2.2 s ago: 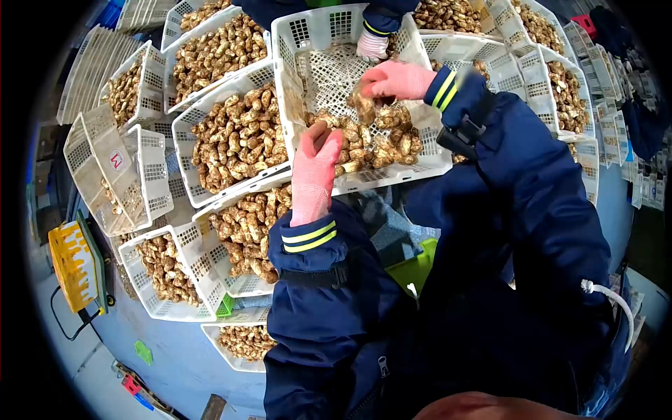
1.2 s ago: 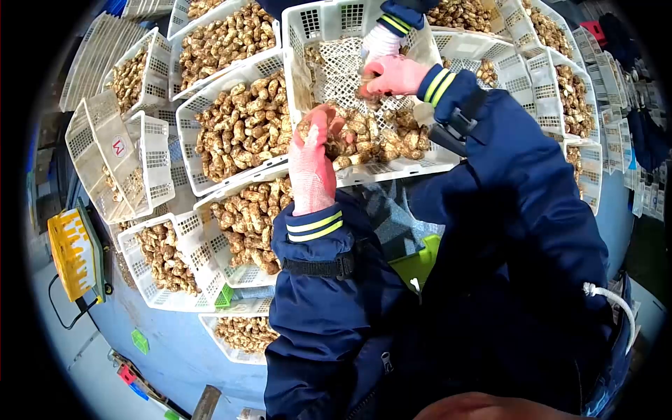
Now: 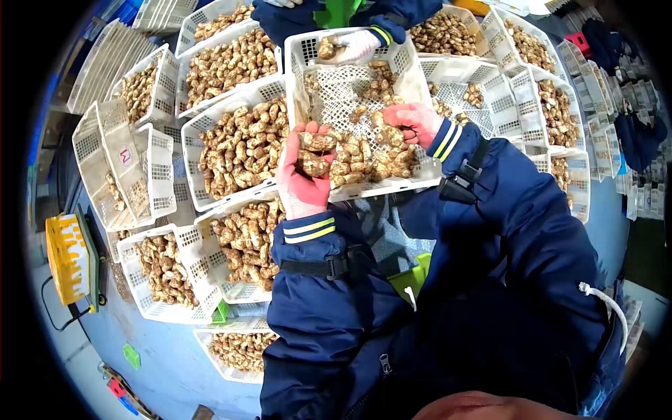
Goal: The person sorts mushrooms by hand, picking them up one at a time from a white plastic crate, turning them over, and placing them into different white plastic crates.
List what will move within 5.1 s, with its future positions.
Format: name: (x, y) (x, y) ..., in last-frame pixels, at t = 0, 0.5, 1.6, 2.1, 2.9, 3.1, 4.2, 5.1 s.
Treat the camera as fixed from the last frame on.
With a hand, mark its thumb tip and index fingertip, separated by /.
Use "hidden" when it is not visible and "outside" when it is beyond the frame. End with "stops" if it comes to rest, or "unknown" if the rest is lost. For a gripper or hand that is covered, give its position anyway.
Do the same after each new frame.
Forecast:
brown-capped mushroom: (313, 165) (310, 163) (334, 171) (327, 164) hidden hidden hidden hidden
long tan mushroom: (318, 141) (314, 141) (343, 153) (334, 146) hidden hidden hidden hidden
brown-capped mushroom: hidden hidden hidden hidden (347, 165) (283, 79) hidden hidden
large mottled mushroom: hidden hidden hidden hidden hidden hidden (340, 124) (285, 133)
left hand: (290, 134)/(302, 122) (287, 137)/(299, 125) (323, 136)/(337, 129) (306, 130)/(329, 125) (282, 140)/(284, 136) (266, 149)/(270, 142) (334, 142)/(333, 135) (290, 136)/(306, 132)
right hand: (390, 116)/(380, 114) (444, 55)/(437, 55) (365, 148)/(365, 151) (425, 50)/(415, 60) (332, 148)/(335, 150) (301, 61)/(295, 70) (346, 105)/(352, 128) (348, 144)/(342, 135)

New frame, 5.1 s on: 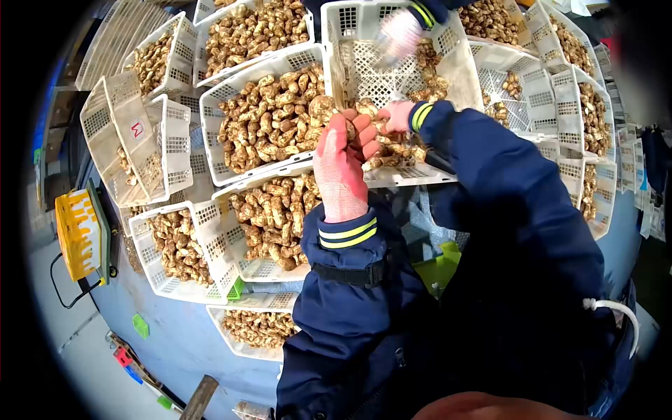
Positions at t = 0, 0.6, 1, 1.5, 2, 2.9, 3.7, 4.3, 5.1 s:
large mottled mushroom: (328, 111) (339, 116) (348, 111) (375, 112) (351, 126) hidden hidden hidden hidden
pale stubby mushroom: (382, 124) (411, 102) (409, 103) (394, 90) (401, 88) hidden hidden hidden hidden
round-capped brown mushroom: hidden hidden hidden hidden hidden hidden hidden (357, 109) (387, 108)
left hand: (335, 116)/(352, 112) (341, 116)/(357, 111) (350, 116)/(369, 116) (393, 124)/(399, 125) (359, 122)/(374, 129) (271, 147)/(286, 126) (280, 139)/(295, 122) (280, 139)/(296, 121) (373, 118)/(367, 101)
right hand: (389, 124)/(381, 114) (436, 116)/(407, 101) (425, 111)/(409, 103) (410, 102)/(386, 77) (405, 99)/(391, 78) (392, 137)/(377, 124) (382, 145)/(373, 143) (358, 110)/(363, 93) (394, 127)/(369, 115)

